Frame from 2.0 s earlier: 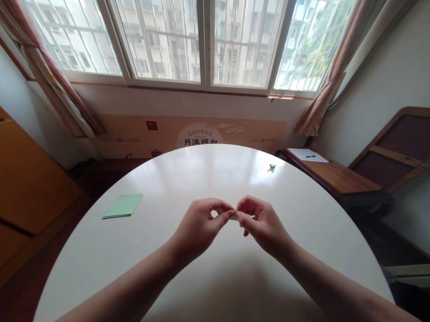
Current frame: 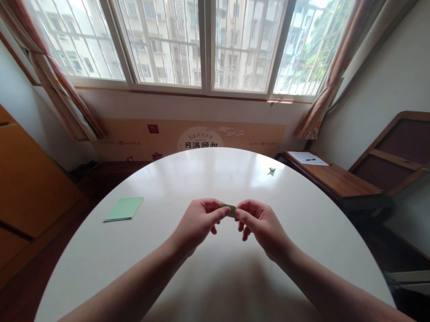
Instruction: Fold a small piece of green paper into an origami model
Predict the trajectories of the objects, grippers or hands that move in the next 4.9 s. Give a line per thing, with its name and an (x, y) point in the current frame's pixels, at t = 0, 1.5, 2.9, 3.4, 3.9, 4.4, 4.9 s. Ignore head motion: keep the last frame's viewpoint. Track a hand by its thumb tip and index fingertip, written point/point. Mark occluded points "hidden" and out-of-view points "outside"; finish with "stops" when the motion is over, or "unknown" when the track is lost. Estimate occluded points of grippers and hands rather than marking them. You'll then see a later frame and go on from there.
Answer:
folded green paper diamond: (230, 210) (247, 200) (227, 206) (229, 207) (230, 199) (231, 200) (233, 203)
left hand: (233, 209)/(231, 215) (222, 211)/(220, 217) (227, 205)/(226, 209) (230, 209)/(229, 213) (225, 206)/(230, 208) (219, 204)/(225, 199) (222, 205)/(226, 206)
right hand: (233, 211)/(235, 217) (246, 196)/(247, 201) (226, 205)/(225, 208) (228, 206)/(229, 206) (229, 204)/(222, 207) stops

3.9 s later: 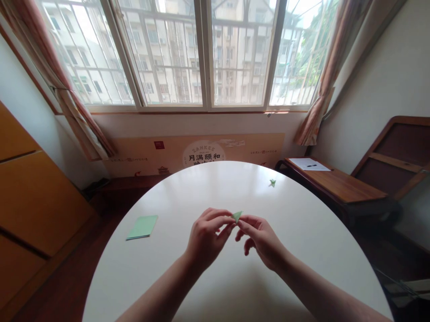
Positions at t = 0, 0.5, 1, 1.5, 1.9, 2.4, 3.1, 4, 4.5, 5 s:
folded green paper diamond: (237, 217) (237, 218) (239, 220) (238, 228) (239, 229) (241, 227) stops
left hand: (233, 224)/(237, 225) (228, 222)/(233, 218) (231, 223)/(234, 223) (238, 227)/(234, 234) (238, 228)/(233, 234) (235, 228)/(237, 230) (242, 230)/(235, 227) (240, 225)/(237, 226) (241, 229)/(236, 228) (241, 227)/(239, 230)
right hand: (237, 222)/(230, 224) (236, 221)/(231, 224) (236, 223)/(233, 226) (237, 228)/(236, 233) (237, 230)/(235, 236) (239, 228)/(239, 232) stops

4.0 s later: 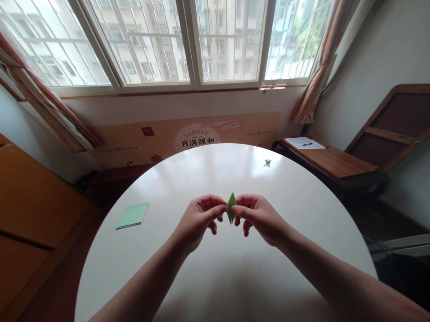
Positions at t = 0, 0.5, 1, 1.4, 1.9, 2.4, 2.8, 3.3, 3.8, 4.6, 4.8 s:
left hand: (229, 207)/(227, 208) (230, 211)/(226, 210) (231, 209)/(229, 211) (232, 210)/(228, 213) (230, 205)/(229, 212) (232, 212)/(232, 219) (230, 215)/(231, 219) (227, 209)/(227, 217) stops

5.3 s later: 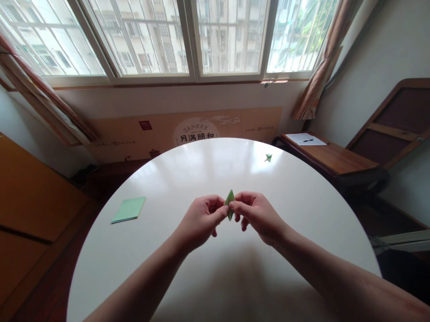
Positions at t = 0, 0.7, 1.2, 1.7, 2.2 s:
left hand: (231, 210)/(226, 218) (230, 205)/(227, 208) (225, 200)/(221, 205) (228, 205)/(226, 209) (228, 204)/(226, 210)
right hand: (228, 205)/(230, 211) (228, 204)/(228, 210) (226, 202)/(221, 201) (228, 201)/(223, 205) (226, 206)/(229, 204)

